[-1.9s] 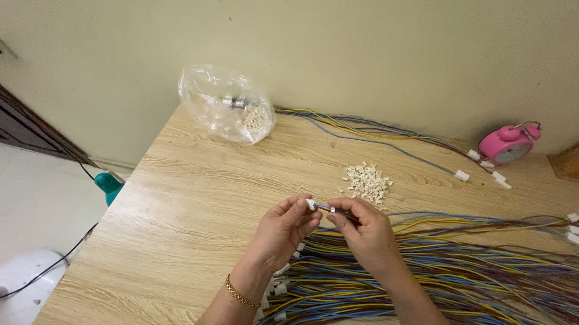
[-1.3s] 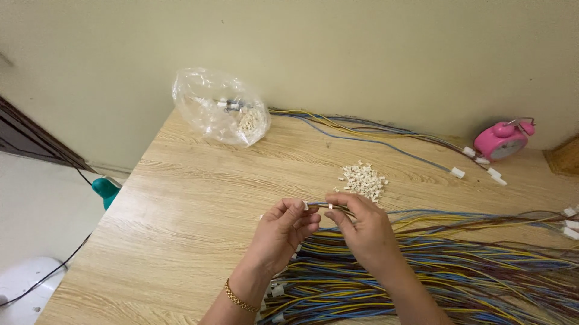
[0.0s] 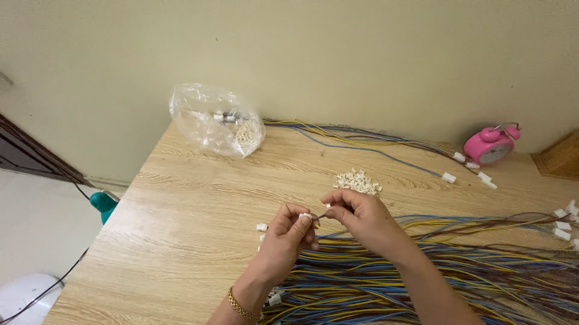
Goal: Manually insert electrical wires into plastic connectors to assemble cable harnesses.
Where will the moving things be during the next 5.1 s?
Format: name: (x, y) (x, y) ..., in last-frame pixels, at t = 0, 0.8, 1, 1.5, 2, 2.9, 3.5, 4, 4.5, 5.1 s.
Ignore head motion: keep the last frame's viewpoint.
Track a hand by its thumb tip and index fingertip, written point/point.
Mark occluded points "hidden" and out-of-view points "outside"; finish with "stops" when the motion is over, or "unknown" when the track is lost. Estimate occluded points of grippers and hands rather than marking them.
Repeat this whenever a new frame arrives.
three-wire harness with white connectors: (319, 217) (320, 214) (320, 214) (317, 206) (320, 205) (324, 207) (328, 213) (328, 212) (330, 212) (306, 196)
small white plastic clip: (327, 206) (332, 209) (332, 210) (324, 224) (320, 215) (321, 218) (321, 222) (321, 220) (328, 214) (337, 206)
left hand: (306, 216)/(309, 214) (302, 215)/(310, 205) (304, 218)/(310, 204) (299, 208)/(303, 204) (294, 211)/(301, 205) (305, 218)/(312, 211) (309, 221)/(316, 214) (311, 218)/(317, 216) (308, 217)/(319, 215) (274, 195)/(280, 190)
right hand: (330, 210)/(325, 204) (332, 214)/(331, 200) (332, 216)/(332, 202) (320, 228)/(322, 215) (318, 219)/(317, 213) (320, 221)/(318, 216) (322, 224)/(318, 222) (324, 224)/(319, 220) (329, 221)/(323, 220) (336, 214)/(333, 204)

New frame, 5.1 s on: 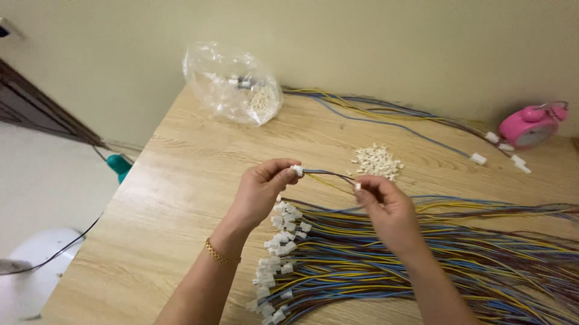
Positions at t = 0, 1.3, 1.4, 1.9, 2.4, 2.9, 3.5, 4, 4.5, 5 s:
small white plastic clip: (357, 186) (360, 214) (360, 215) (360, 216) (361, 215) (360, 217) (357, 179) (355, 155) hidden hidden
left hand: (293, 171)/(299, 166) (287, 253)/(283, 238) (284, 246)/(281, 239) (297, 239)/(289, 230) (291, 201)/(294, 210) (288, 205)/(295, 208) (286, 210)/(289, 215) (283, 198)/(291, 208) (282, 199)/(290, 210) (283, 198)/(288, 206)
right hand: (357, 193)/(354, 184) (362, 222)/(357, 212) (362, 222)/(357, 213) (362, 222)/(358, 214) (363, 221)/(359, 214) (362, 223)/(357, 214) (358, 183)/(359, 182) (356, 158)/(357, 151) (357, 152)/(360, 147) (334, 200)/(331, 189)

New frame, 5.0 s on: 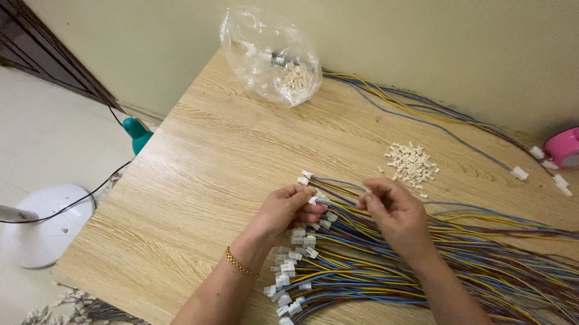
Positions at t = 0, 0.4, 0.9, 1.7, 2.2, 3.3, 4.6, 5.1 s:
three-wire harness with white connectors: (338, 207) (340, 208) (337, 227) hidden hidden hidden hidden hidden
three-wire harness with white connectors: (344, 184) (344, 184) (344, 184) (338, 173) (344, 179) (387, 186) (382, 201) (424, 196)
large bundle of wire harnesses: (443, 262) (443, 262) (443, 262) (444, 266) (451, 273) stops
left hand: (313, 190)/(316, 198) (310, 192)/(319, 195) (310, 204)/(319, 212) (311, 225)/(308, 215) (317, 168)/(313, 149) (293, 155)/(296, 150) (299, 166)/(301, 162) (313, 163)/(312, 162)
right hand: (369, 199)/(367, 188) (365, 206)/(357, 195) (366, 206)/(362, 198) (344, 178)/(349, 176) (352, 183)/(353, 185) (553, 206)/(553, 207) (516, 224)/(520, 226) (574, 211)/(573, 215)

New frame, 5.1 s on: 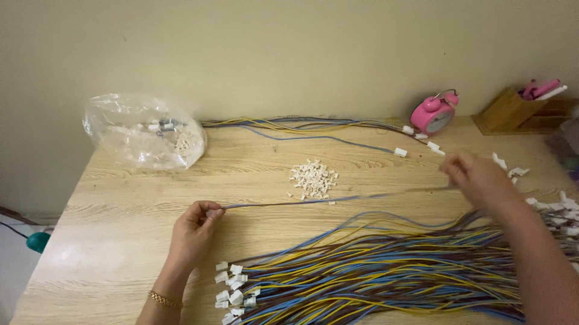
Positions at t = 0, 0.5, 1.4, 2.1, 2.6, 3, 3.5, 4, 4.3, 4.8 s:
three-wire harness with white connectors: (335, 200) (317, 209) (299, 202) (255, 212) (299, 202) (300, 213) stops
three-wire harness with white connectors: hidden hidden hidden hidden hidden (259, 249) (256, 249) (260, 217) (262, 208) (256, 211)
left hand: (220, 212)/(220, 210) (224, 224)/(223, 222) (228, 207)/(226, 200) (222, 215)/(221, 200) (239, 213)/(234, 208) (213, 242)/(216, 233) (209, 253)/(212, 244) (214, 208)/(214, 202) (212, 206)/(204, 187) (228, 263)/(235, 247)
right hand: (445, 167)/(447, 169) (403, 173)/(412, 171) (294, 171)/(295, 176) (301, 195)/(304, 196) (370, 171)/(377, 167) (358, 174)/(362, 170) (298, 227)/(292, 221) (298, 222)/(293, 216) (289, 217)/(288, 208) (295, 218)/(293, 209)

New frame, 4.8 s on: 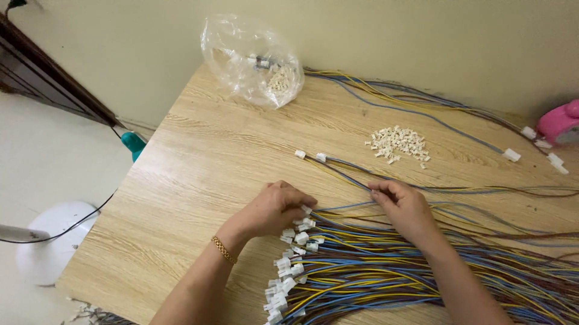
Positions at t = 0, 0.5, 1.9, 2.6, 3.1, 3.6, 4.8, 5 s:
three-wire harness with white connectors: (339, 208) (339, 203) (345, 186) stops
three-wire harness with white connectors: hidden hidden hidden (338, 223) (341, 208) (340, 198) (361, 211) (361, 209)
small white plastic clip: hidden hidden hidden hidden hidden (359, 201) (367, 190) (372, 196)
left hand: (304, 215)/(313, 203) (303, 223)/(304, 221) (303, 170)/(318, 168) (304, 212)/(312, 200) (309, 195)/(316, 192) (309, 184)/(319, 182) (332, 181)/(340, 182) (326, 179)/(332, 179)
right hand: (373, 195)/(372, 186) (378, 193)/(376, 184) (365, 201)/(363, 195) (357, 188)/(356, 184) (363, 190)/(360, 184) (361, 208)/(358, 197) (372, 194)/(367, 187) (379, 200)/(372, 192)

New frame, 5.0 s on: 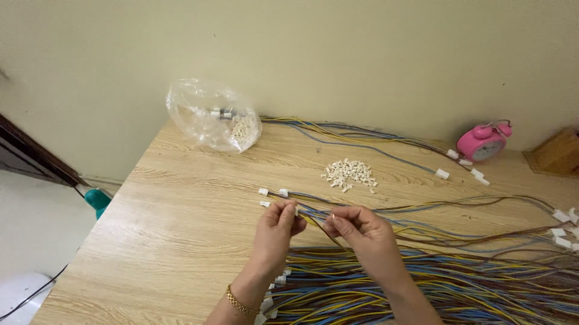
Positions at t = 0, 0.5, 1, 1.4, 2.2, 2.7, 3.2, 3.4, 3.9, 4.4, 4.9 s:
three-wire harness with white connectors: (326, 231) (317, 232) (319, 226) (328, 223) (343, 227) (368, 234) (374, 245) (366, 241) (341, 243) stops
small white plastic clip: (333, 217) (337, 224) (339, 228) (338, 234) (345, 235) (354, 237) (353, 246) hidden hidden hidden hidden
left hand: (291, 206)/(297, 205) (295, 207)/(302, 206) (299, 206)/(304, 204) (307, 208)/(312, 207) (322, 221)/(328, 219) (336, 236)/(342, 231) (338, 242)/(345, 235) (335, 236)/(342, 235) (326, 226)/(329, 225) (335, 226)/(332, 220) (344, 227)/(339, 218)
right hand: (339, 220)/(333, 213) (342, 225)/(334, 221) (344, 231)/(334, 219) (337, 240)/(336, 230) (344, 240)/(342, 232) (356, 241)/(351, 235) (356, 250)/(352, 238) (364, 252)/(356, 248) (349, 259)/(352, 254) (347, 261)/(348, 256) (352, 247)/(347, 245)

